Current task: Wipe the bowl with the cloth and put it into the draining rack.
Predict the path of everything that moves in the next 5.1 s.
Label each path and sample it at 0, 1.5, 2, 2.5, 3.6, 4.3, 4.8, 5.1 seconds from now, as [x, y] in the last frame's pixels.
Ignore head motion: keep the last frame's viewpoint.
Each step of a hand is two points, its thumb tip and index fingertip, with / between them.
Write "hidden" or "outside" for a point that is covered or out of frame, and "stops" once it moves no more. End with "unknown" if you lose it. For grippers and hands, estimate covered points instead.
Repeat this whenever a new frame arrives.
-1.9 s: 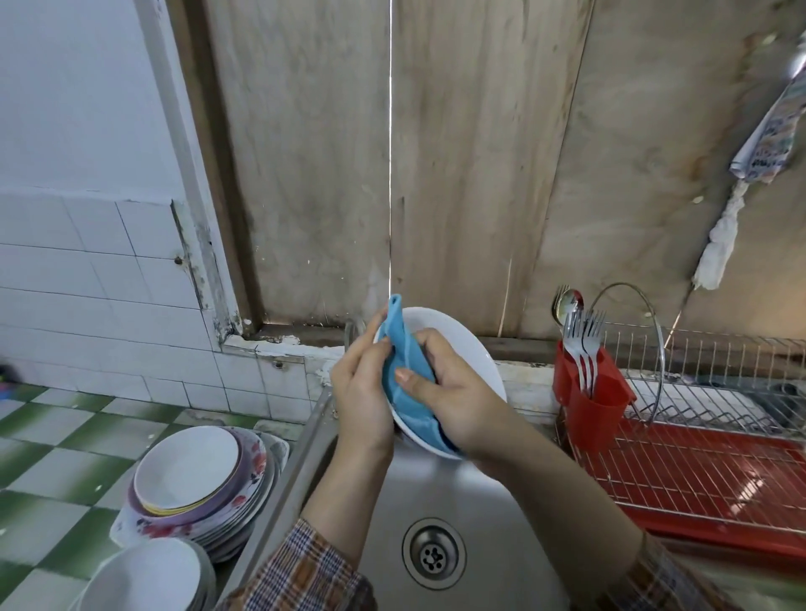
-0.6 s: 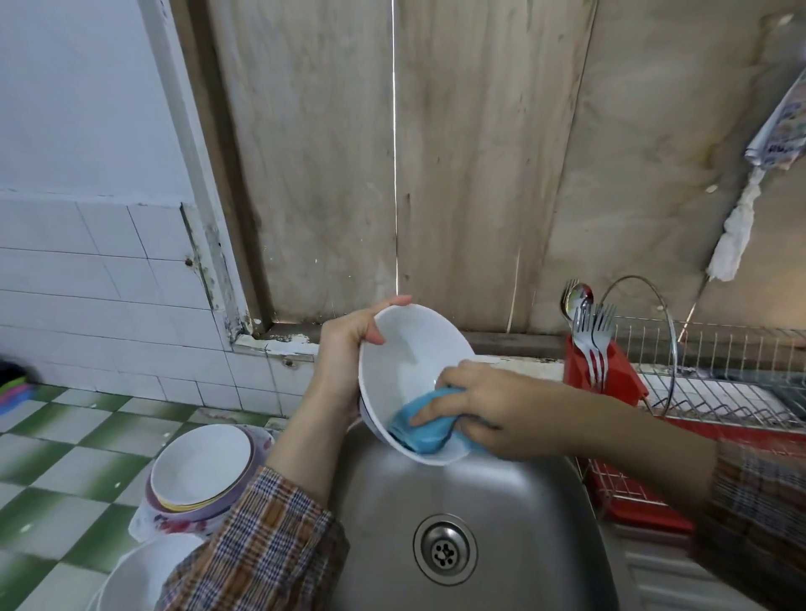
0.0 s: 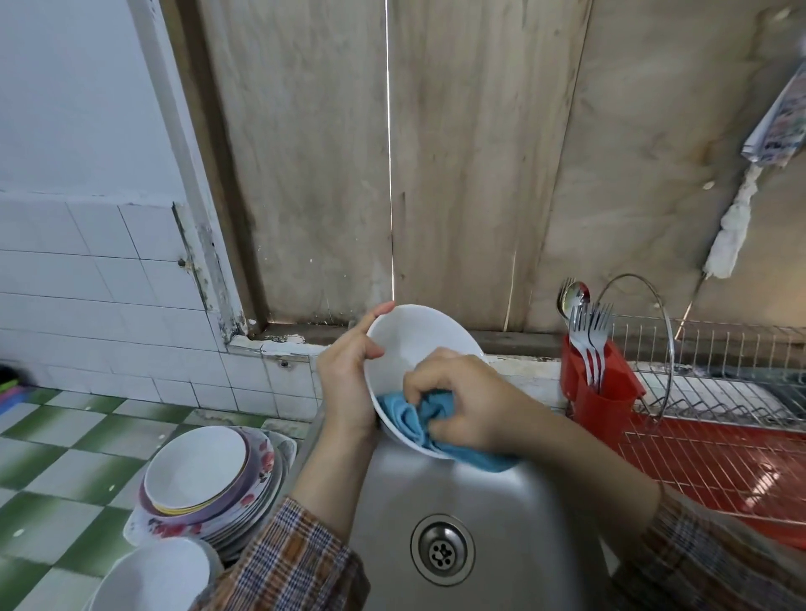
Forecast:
white bowl with blue stripe: [428, 380] [450, 399] [425, 395] [432, 405] [421, 396] [422, 418] [400, 425] [444, 436]
blue cloth: [428, 422] [435, 389] [455, 437] [429, 409] [421, 446] [447, 437] [436, 457] [422, 437]
left hand: [384, 347]/[398, 309] [421, 352]/[445, 314] [382, 352]/[416, 315] [386, 356]/[425, 323] [370, 366]/[395, 326] [380, 371]/[410, 341] [363, 378]/[399, 355] [407, 395]/[423, 355]
right hand: [427, 423]/[408, 414] [443, 361]/[447, 340] [467, 419]/[426, 432] [447, 393]/[411, 401] [391, 444]/[385, 439] [467, 447]/[445, 466] [454, 461]/[427, 478] [400, 416]/[410, 386]

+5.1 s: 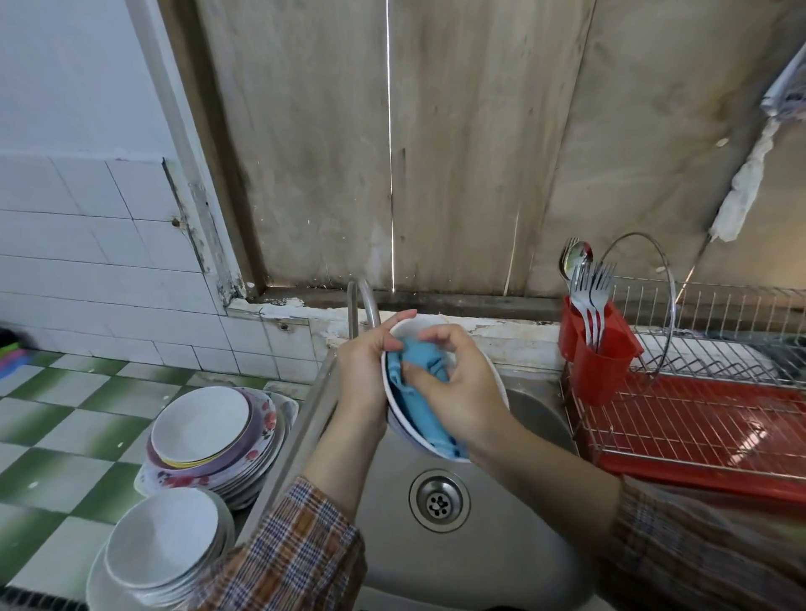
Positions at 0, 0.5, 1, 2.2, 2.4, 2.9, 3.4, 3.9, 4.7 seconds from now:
white bowl with blue stripe: [443, 389] [435, 406] [423, 401] [378, 387] [376, 386] [426, 368] [453, 354] [435, 351] [417, 347]
blue cloth: [422, 391] [432, 362] [421, 432] [375, 412] [388, 408] [514, 325] [498, 326] [496, 363] [509, 407]
left hand: [408, 349]/[423, 312] [399, 351]/[440, 344] [389, 355]/[423, 333] [344, 349]/[369, 322] [357, 350]/[380, 333] [399, 332]/[402, 313] [442, 317]/[428, 295] [414, 304]/[397, 292] [376, 296]/[400, 305]
right hand: [401, 371]/[411, 341] [448, 374]/[415, 374] [404, 438]/[377, 412] [350, 411]/[341, 384] [377, 439]/[352, 395] [474, 328]/[478, 286] [471, 294]/[483, 298] [481, 341]/[490, 319] [446, 429]/[476, 280]

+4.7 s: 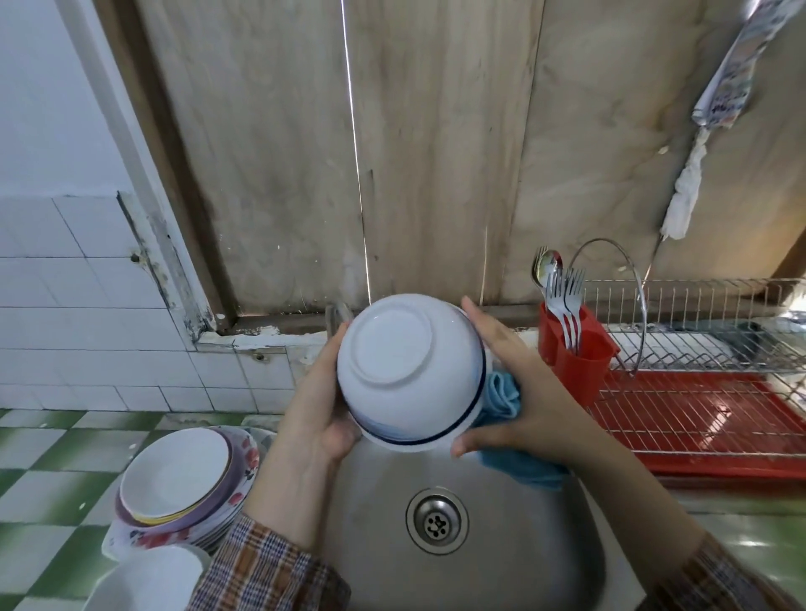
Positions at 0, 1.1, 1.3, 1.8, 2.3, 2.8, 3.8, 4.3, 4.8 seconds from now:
white bowl with blue stripe: [412, 372] outside outside outside outside outside outside outside hidden
blue cloth: [508, 422] outside outside outside outside outside outside [631, 527] [303, 515]
left hand: [361, 321]/[386, 327] outside outside outside outside outside outside [569, 556]/[564, 465] [223, 531]/[221, 469]
right hand: [447, 451]/[462, 298] outside outside outside outside outside outside [629, 551]/[631, 454] [315, 531]/[283, 471]

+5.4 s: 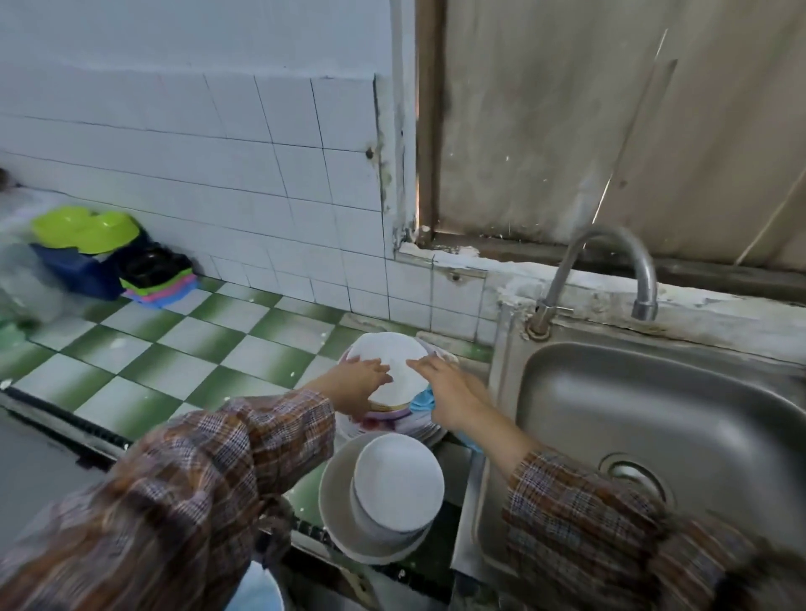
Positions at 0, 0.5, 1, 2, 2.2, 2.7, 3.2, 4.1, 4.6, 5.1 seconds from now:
blue cloth: [426, 403] [425, 417] [429, 407] [466, 340] [519, 317] [753, 349] outside outside outside outside
white bowl with blue stripe: [388, 367] [385, 370] [387, 378] [393, 343] [444, 329] [646, 360] [805, 366] [772, 350] [730, 286] outside
left hand: [376, 402]/[391, 372] [372, 416]/[381, 410] [377, 397]/[393, 382] [372, 324]/[365, 314] [425, 307]/[414, 288] [652, 341]/[621, 302] outside/[767, 294] outside [717, 267]/[704, 234] outside
right hand: [439, 400]/[407, 356] [427, 413]/[403, 394] [422, 400]/[403, 385] [462, 308]/[466, 308] [524, 266]/[534, 266] [746, 314]/[750, 291] outside outside outside outside

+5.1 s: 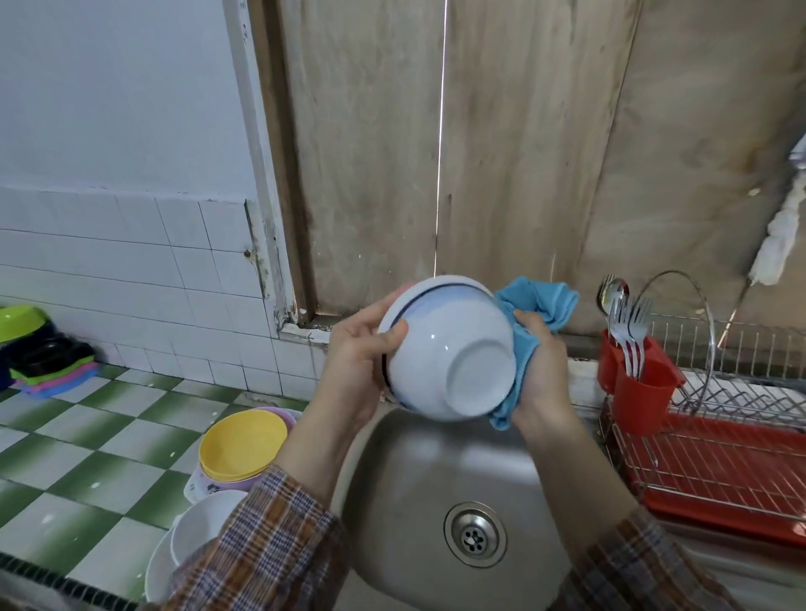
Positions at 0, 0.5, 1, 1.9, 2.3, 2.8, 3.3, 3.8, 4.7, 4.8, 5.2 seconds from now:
blue cloth: [529, 321] [535, 337] [552, 346] [468, 404] [435, 408] [489, 394] [490, 366] [513, 364] [525, 377] [519, 358] [503, 419]
white bowl with blue stripe: [446, 349] [487, 381] [498, 366] [408, 365] [410, 367] [433, 359] [460, 430] [472, 418] [529, 409] [530, 410] [494, 392]
left hand: [410, 329]/[417, 288] [479, 367]/[470, 319] [485, 362]/[470, 312] [377, 349]/[359, 322] [371, 361]/[366, 338] [382, 355]/[393, 337] [459, 365]/[465, 359] [471, 355]/[469, 351] [491, 363]/[491, 324] [505, 362]/[505, 329] [453, 326]/[462, 311]
right hand: [507, 307]/[502, 302] [522, 320]/[520, 307] [537, 317]/[532, 314] [478, 371]/[469, 349] [434, 408]/[431, 380] [502, 371]/[524, 360] [467, 335]/[465, 331] [494, 331]/[498, 324] [538, 325]/[534, 324] [507, 353]/[508, 337] [536, 418]/[480, 423]

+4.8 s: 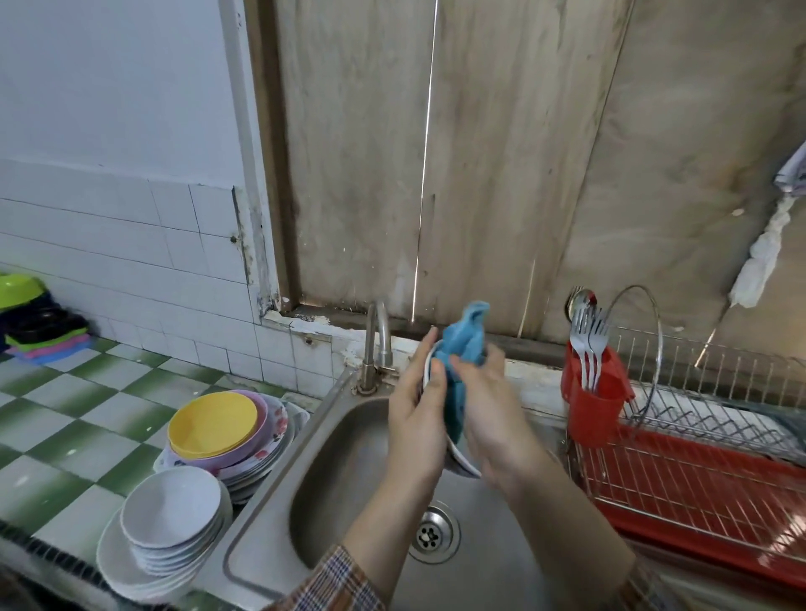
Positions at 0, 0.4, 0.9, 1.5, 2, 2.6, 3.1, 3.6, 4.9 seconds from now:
blue cloth: [460, 359] [437, 417] [389, 417] [397, 419] [398, 399] [414, 368] [412, 392] [450, 369] [425, 346]
white bowl with blue stripe: [458, 409] [419, 389] [388, 371] [420, 401] [409, 378] [447, 385] [440, 388] [429, 402] [404, 380]
left hand: [439, 361]/[444, 329] [382, 321]/[399, 308] [348, 296]/[377, 288] [383, 329]/[406, 314] [372, 312]/[396, 298] [395, 324]/[418, 305] [401, 326]/[425, 308] [412, 321]/[443, 314] [384, 290]/[414, 292]
right hand: [447, 353]/[452, 337] [470, 418]/[414, 419] [399, 416]/[363, 396] [373, 394]/[367, 364] [416, 408]/[394, 390] [413, 340]/[417, 321] [395, 381]/[386, 357] [454, 385]/[441, 401] [425, 356]/[403, 364]

